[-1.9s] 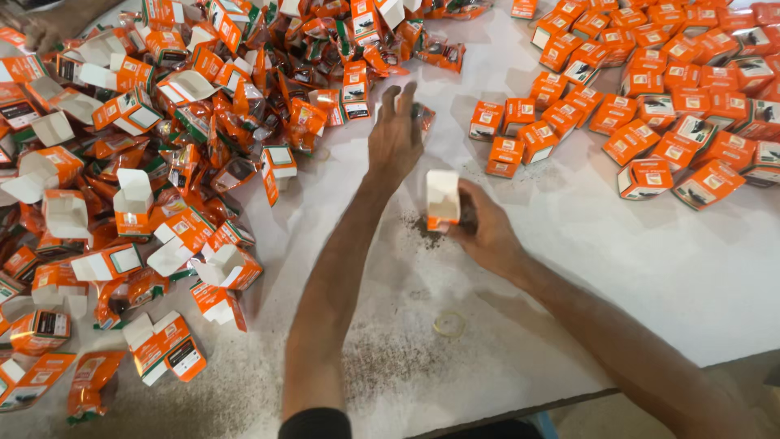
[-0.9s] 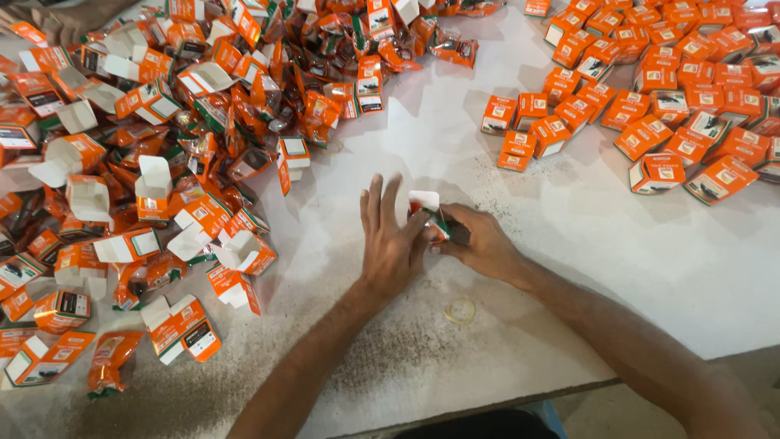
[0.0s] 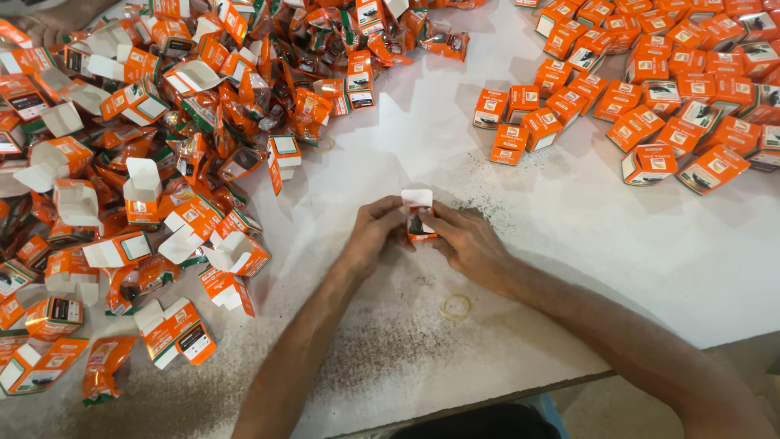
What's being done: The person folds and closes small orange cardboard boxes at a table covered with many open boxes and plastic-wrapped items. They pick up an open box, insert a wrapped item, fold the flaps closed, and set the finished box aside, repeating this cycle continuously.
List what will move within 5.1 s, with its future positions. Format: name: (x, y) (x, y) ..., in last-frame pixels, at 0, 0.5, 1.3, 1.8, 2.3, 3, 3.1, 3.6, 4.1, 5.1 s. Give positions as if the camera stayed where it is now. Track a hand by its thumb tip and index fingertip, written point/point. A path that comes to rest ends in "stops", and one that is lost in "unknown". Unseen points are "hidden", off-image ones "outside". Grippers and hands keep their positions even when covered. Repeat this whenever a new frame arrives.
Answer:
small orange cardboard box: (419, 223) (418, 224) (502, 117) (545, 131) stops
small orange cardboard box: (283, 157) (283, 157) (283, 157) (362, 188) (386, 199) (388, 228) (389, 228) (378, 228) (377, 225) hidden
orange plastic-wrapped item: hidden hidden hidden hidden (307, 142) (397, 226) (400, 226) (396, 228) (394, 226) hidden
orange plastic-wrapped item: hidden hidden hidden hidden (328, 128) (303, 168) stops
left hand: (402, 211)/(413, 211) (419, 241)/(420, 217) (391, 227)/(385, 205) (355, 200)/(378, 181) (330, 138)/(321, 112) (402, 244)/(393, 205) (398, 245)/(397, 210) (388, 231)/(388, 225) (404, 227)/(391, 213) unknown
right hand: (429, 245)/(423, 213) (424, 242)/(435, 205) (473, 136)/(479, 97) (404, 212)/(406, 154) (410, 224)/(409, 192) (409, 255)/(407, 215) (409, 256)/(406, 213) (405, 257)/(409, 219) (403, 256)/(403, 215) (395, 242)/(401, 207)

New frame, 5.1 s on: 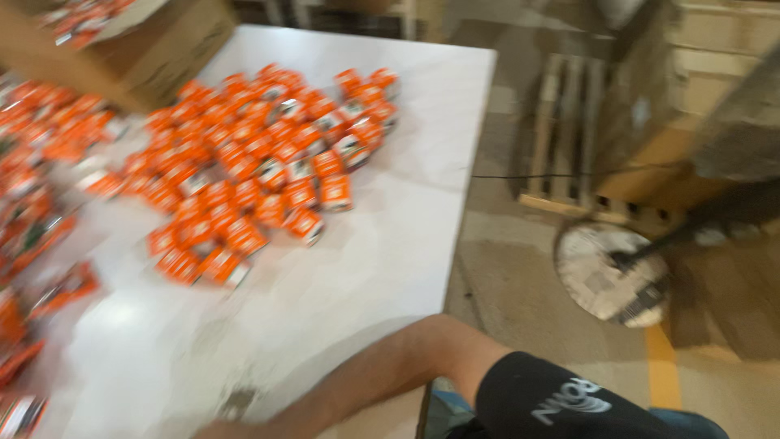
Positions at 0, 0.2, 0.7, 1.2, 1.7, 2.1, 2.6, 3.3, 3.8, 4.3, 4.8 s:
small orange cardboard box: hidden hidden hidden hidden outside outside outside outside (195, 405) (151, 273) (151, 273)

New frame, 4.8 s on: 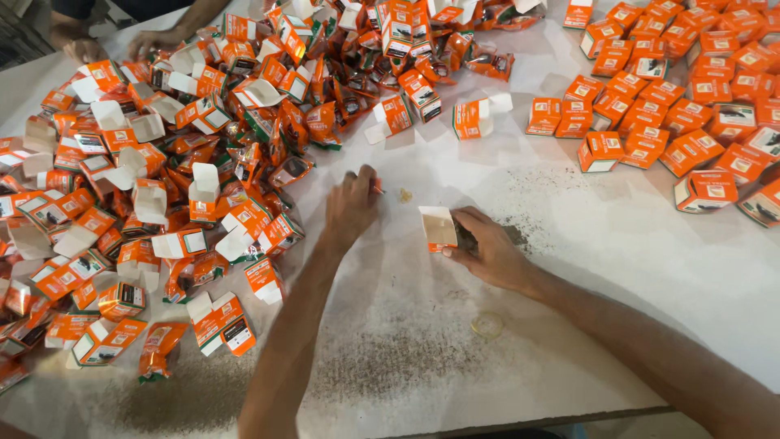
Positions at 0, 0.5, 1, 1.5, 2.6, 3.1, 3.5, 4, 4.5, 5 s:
orange plastic-wrapped item: (372, 185) (443, 235) (432, 235) hidden hidden hidden hidden hidden hidden hidden
small orange cardboard box: (440, 232) (434, 228) (429, 231) (432, 232) (445, 237) (567, 139) stops
small orange cardboard box: (474, 118) (474, 118) (474, 118) (474, 118) (474, 118) (474, 118) (514, 160) (470, 183) (448, 223) (439, 224)
orange plastic-wrapped item: hidden hidden hidden hidden hidden hidden hidden (339, 142) (424, 226) (441, 226)
left hand: (377, 188)/(372, 169) (435, 250)/(436, 225) (437, 230)/(436, 224) (427, 231)/(428, 225) (443, 259)/(439, 250) (464, 163)/(454, 130) (496, 167)/(496, 146) (368, 146)/(359, 124) (426, 235)/(419, 212) (443, 235)/(443, 219)
right hand: (445, 253)/(447, 217) (444, 261)/(444, 229) (444, 259)/(444, 220) (449, 254)/(437, 224) (445, 255)/(449, 222) (484, 205)/(492, 171) (499, 187)/(519, 158) (468, 210)/(479, 170) (458, 247)/(449, 212) (451, 255)/(442, 215)

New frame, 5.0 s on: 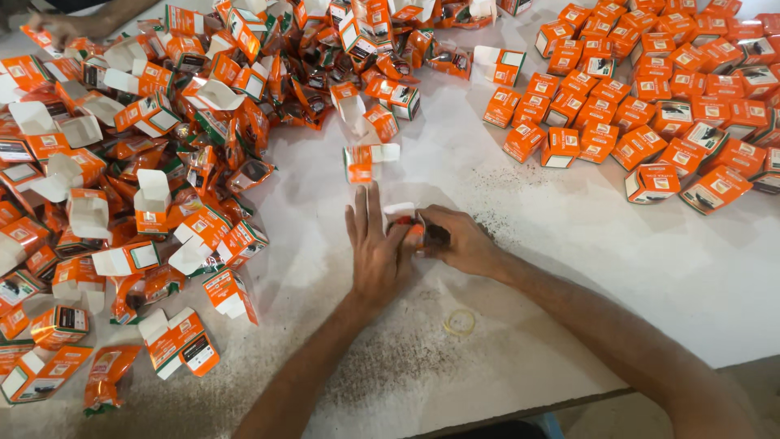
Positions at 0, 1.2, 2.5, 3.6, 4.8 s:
small orange cardboard box: (406, 227) (407, 230) (501, 129) stops
small orange cardboard box: (363, 163) (363, 163) (370, 172) (418, 225) (407, 224)
left hand: (411, 237)/(409, 220) (402, 222)/(406, 216) (387, 186)/(368, 162) (406, 238)/(396, 218) (390, 218)/(399, 220)
right hand: (419, 256)/(409, 216) (422, 250)/(414, 220) (431, 220)/(450, 171) (416, 247)/(411, 213) (422, 244)/(415, 218)

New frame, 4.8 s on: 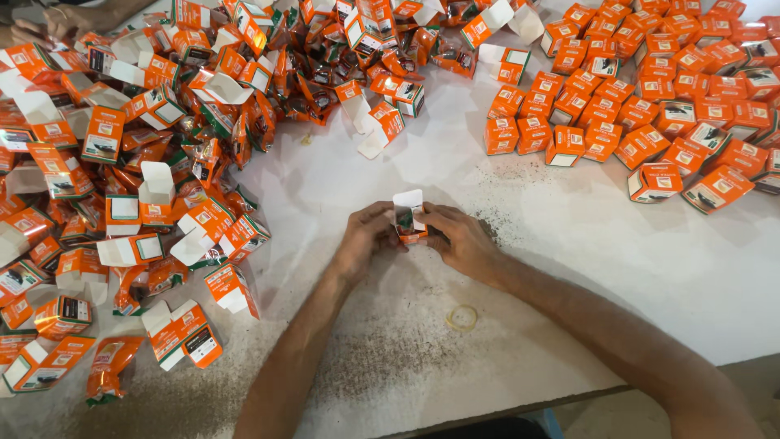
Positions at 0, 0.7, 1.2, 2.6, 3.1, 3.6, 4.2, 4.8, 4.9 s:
small orange cardboard box: (409, 221) (419, 219) (420, 224) (498, 145) stops
small orange cardboard box: (384, 122) (384, 122) (384, 122) (384, 122) (416, 144) (442, 197) (422, 211) (416, 217) (415, 218)
orange plastic-wrapped item: hidden hidden hidden hidden (382, 181) (357, 210) (425, 232) (417, 223) (419, 222)
orange plastic-wrapped item: hidden hidden hidden hidden (341, 158) (366, 173) stops
left hand: (392, 215)/(402, 217) (411, 227)/(414, 216) (411, 241)/(417, 224) (330, 103)/(324, 63) (381, 196)/(374, 179) (354, 220)/(352, 196) (418, 238)/(417, 208) (407, 223)/(402, 204) (409, 218)/(407, 205)
right hand: (424, 241)/(418, 215) (421, 239)/(429, 207) (423, 239)/(421, 216) (451, 197)/(445, 158) (418, 207)/(433, 157) (433, 226)/(447, 168) (423, 245)/(422, 214) (420, 249)/(426, 198) (425, 247)/(425, 204)

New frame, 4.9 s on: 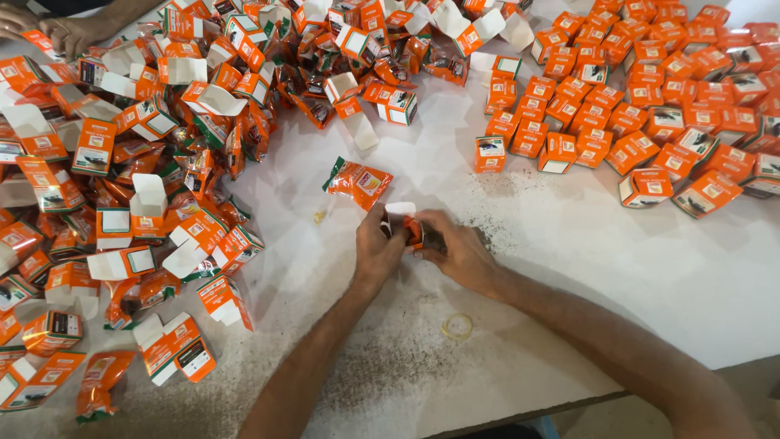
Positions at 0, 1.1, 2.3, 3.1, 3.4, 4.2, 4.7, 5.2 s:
small orange cardboard box: (407, 228) (416, 231) (519, 152) stops
orange plastic-wrapped item: (358, 182) (358, 182) (358, 182) (358, 182) (358, 182) (358, 182) (376, 186) (394, 210)
left hand: (403, 227)/(400, 214) (410, 247)/(407, 234) (414, 267)/(408, 237) (417, 265)/(408, 236) (414, 268)/(408, 237) (412, 267)/(407, 238) (381, 208)/(373, 168) (395, 229)/(391, 193)

